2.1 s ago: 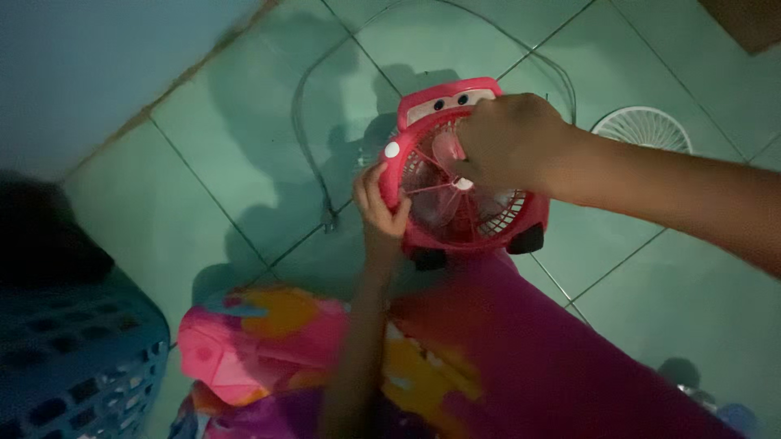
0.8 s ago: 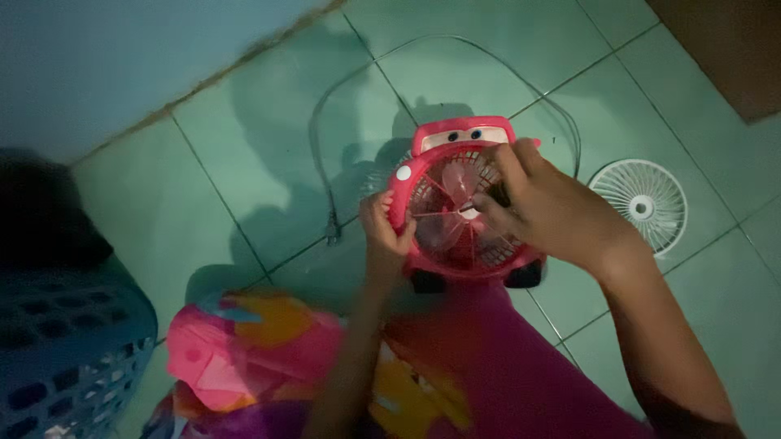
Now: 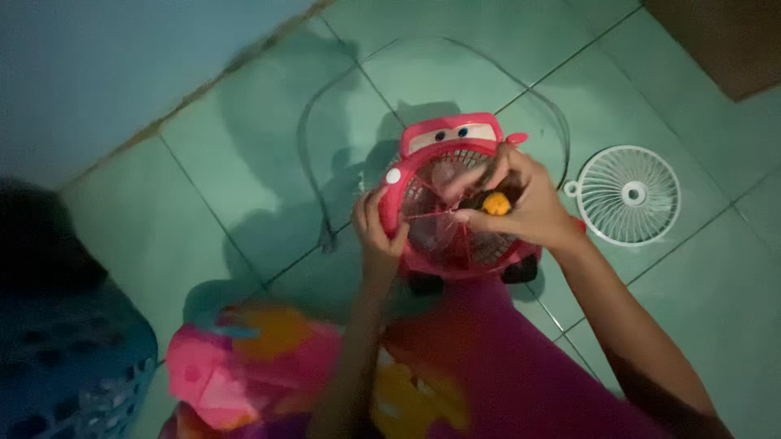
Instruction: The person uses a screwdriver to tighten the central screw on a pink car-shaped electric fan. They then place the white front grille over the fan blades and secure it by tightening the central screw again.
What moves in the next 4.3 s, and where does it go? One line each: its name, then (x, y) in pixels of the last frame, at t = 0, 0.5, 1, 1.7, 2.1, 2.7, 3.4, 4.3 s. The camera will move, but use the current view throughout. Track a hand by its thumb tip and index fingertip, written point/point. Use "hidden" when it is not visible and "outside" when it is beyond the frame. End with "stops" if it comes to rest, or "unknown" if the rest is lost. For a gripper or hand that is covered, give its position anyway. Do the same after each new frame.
black and orange screwdriver: (487, 204) (464, 196) (473, 211) (485, 192) (487, 191) (489, 203) (494, 204) (484, 195)
right hand: (467, 218)/(498, 187) (470, 198)/(446, 184) (451, 219)/(482, 197) (468, 199)/(496, 173) (502, 193)/(481, 171) (494, 204)/(497, 171) (513, 201)/(503, 178) (489, 206)/(477, 178)

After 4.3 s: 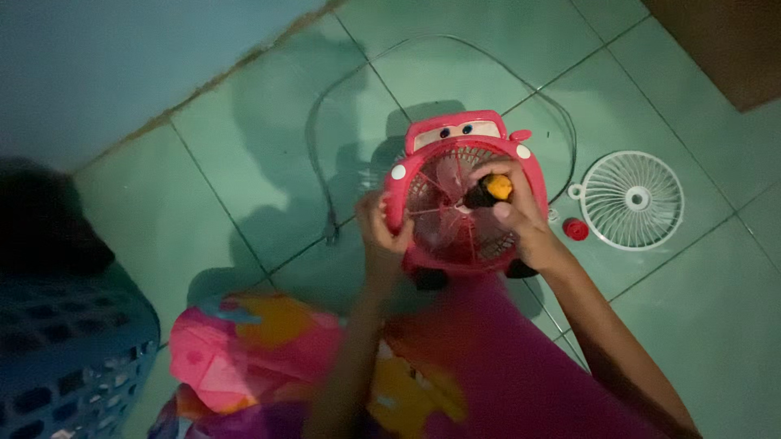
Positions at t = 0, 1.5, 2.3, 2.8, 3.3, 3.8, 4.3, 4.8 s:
black and orange screwdriver: (487, 193) (482, 227) (497, 195) (487, 189) (489, 197) (491, 198) (476, 188) (483, 192)
left hand: (407, 218)/(386, 193) (406, 217)/(391, 202) (408, 214)/(391, 199) (405, 212)/(392, 197) (421, 217)/(392, 189) (407, 218)/(389, 192) (412, 218)/(391, 190) (418, 224)/(412, 203)
right hand: (491, 204)/(480, 175) (450, 242)/(467, 220) (478, 188)/(509, 171) (496, 187)/(480, 172) (518, 179)/(498, 162) (488, 188)/(518, 168) (481, 188)/(472, 170) (510, 183)/(491, 163)

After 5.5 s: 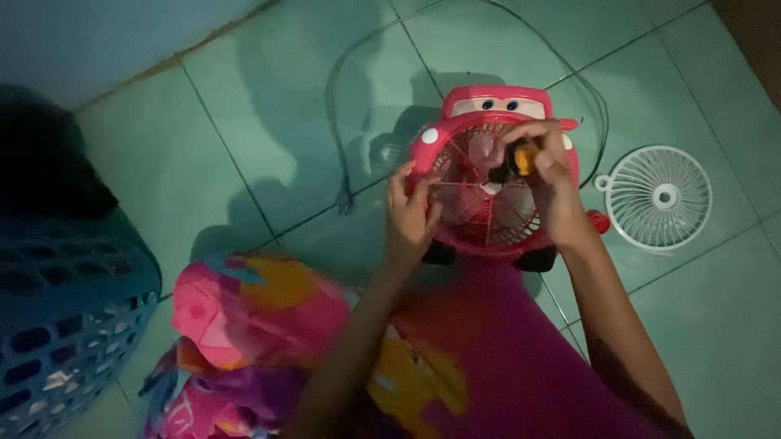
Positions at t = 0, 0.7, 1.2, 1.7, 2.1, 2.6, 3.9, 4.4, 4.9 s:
black and orange screwdriver: (512, 165) (524, 166) (527, 169) (510, 164) (522, 188) (521, 156) (520, 163) (525, 167) (531, 163)
left hand: (438, 199)/(433, 178) (448, 214)/(433, 173) (439, 216)/(435, 171) (443, 215)/(435, 173) (445, 212)/(435, 166) (446, 214)/(437, 170) (446, 211)/(438, 177) (435, 196)/(418, 163) (438, 201)/(413, 174)
right hand: (535, 152)/(517, 147) (552, 156)/(546, 141) (525, 162)/(555, 150) (525, 156)/(503, 142) (506, 181)/(536, 170) (551, 144)/(528, 123) (508, 170)/(513, 148) (514, 174)/(546, 149) (549, 164)/(538, 145)

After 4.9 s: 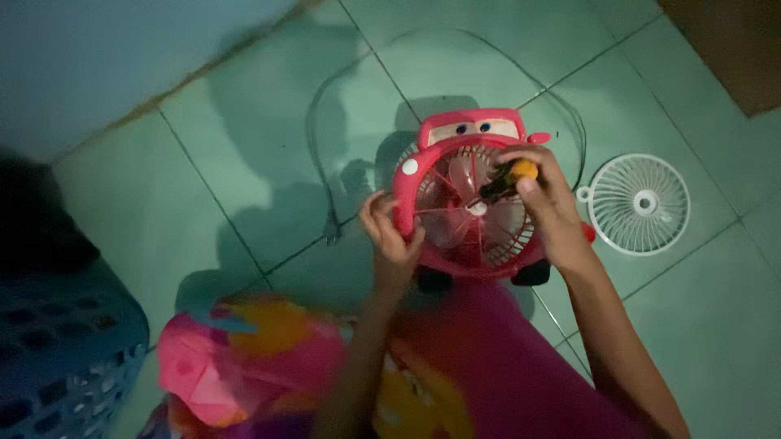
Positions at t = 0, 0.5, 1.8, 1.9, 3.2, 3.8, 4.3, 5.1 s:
black and orange screwdriver: (505, 180) (509, 181) (511, 184) (514, 185) (496, 185) (501, 190) (508, 196) (489, 181)
gray power cord with plug: (437, 29) (437, 29) (437, 29) (437, 29) (440, 12) (445, 22) (457, 23) (453, 26)
left hand: (422, 219)/(395, 196) (417, 222)/(398, 199) (416, 218)/(390, 192) (416, 218)/(389, 194) (368, 213)/(363, 202) (376, 214)/(366, 205) (418, 209)/(392, 198) (411, 205)/(388, 181)
right hand: (522, 180)/(510, 162) (525, 184)/(511, 160) (498, 183)/(524, 159) (503, 182)/(522, 162) (492, 195)/(495, 167) (485, 205)/(507, 173) (485, 198)/(522, 177) (475, 197)/(482, 166)

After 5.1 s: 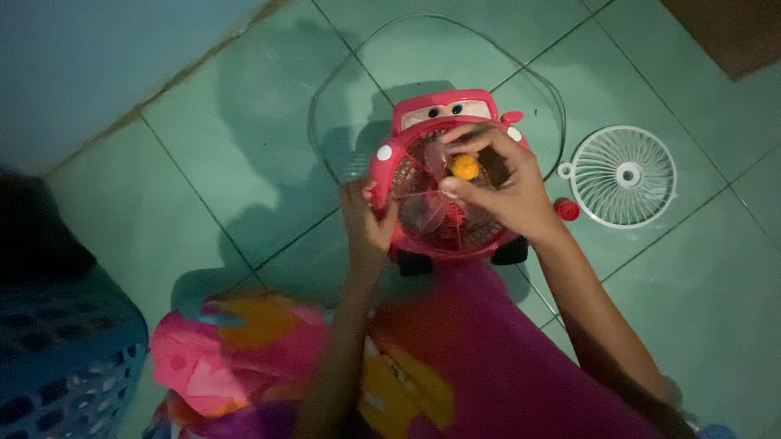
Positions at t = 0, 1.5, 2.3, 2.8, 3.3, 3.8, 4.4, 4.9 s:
black and orange screwdriver: (460, 168) (434, 197) (459, 211) (636, 180) (649, 207) (602, 242) (617, 270) (589, 256)
left hand: (394, 197)/(369, 175) (395, 209)/(372, 183) (396, 215)/(380, 196) (392, 215)/(370, 190) (388, 213)/(356, 193) (387, 214)/(369, 199) (388, 214)/(366, 193) (392, 213)/(365, 190)
right hand: (448, 186)/(452, 154) (478, 153)/(468, 135) (463, 181)/(486, 154) (571, 141)/(557, 116) (606, 177)/(603, 202) (534, 223)/(563, 229) (552, 235)/(564, 223) (597, 210)/(617, 206)

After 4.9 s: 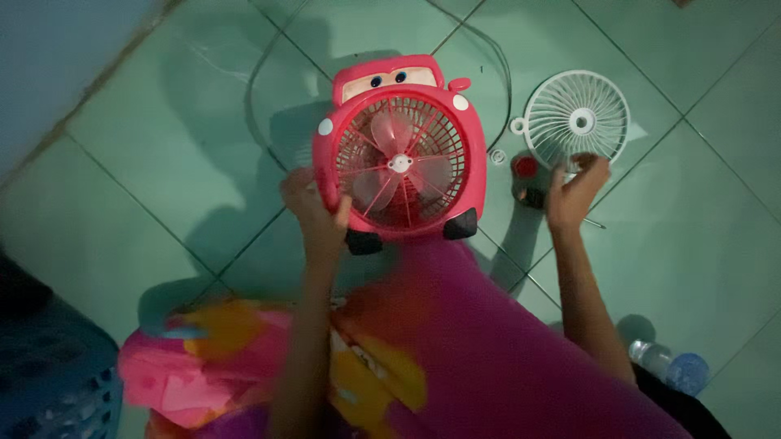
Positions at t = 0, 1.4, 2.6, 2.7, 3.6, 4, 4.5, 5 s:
white round fan grille: (577, 122) (465, 131) (397, 163) (395, 164) (405, 157) (405, 165) (398, 167) (398, 165)
left hand: (347, 194)/(312, 172) (342, 179)/(305, 155) (349, 185)/(358, 174) (349, 185)/(366, 178) (365, 146)/(369, 146) (366, 141)/(367, 133) (348, 138)/(351, 134) (350, 136)/(339, 128)
right hand: (559, 167)/(577, 160) (453, 231)/(476, 131) (396, 206)/(416, 178) (389, 217)/(405, 180) (500, 135)/(494, 124) (458, 174)/(454, 157) (413, 213)/(410, 142) (408, 217)/(405, 147)

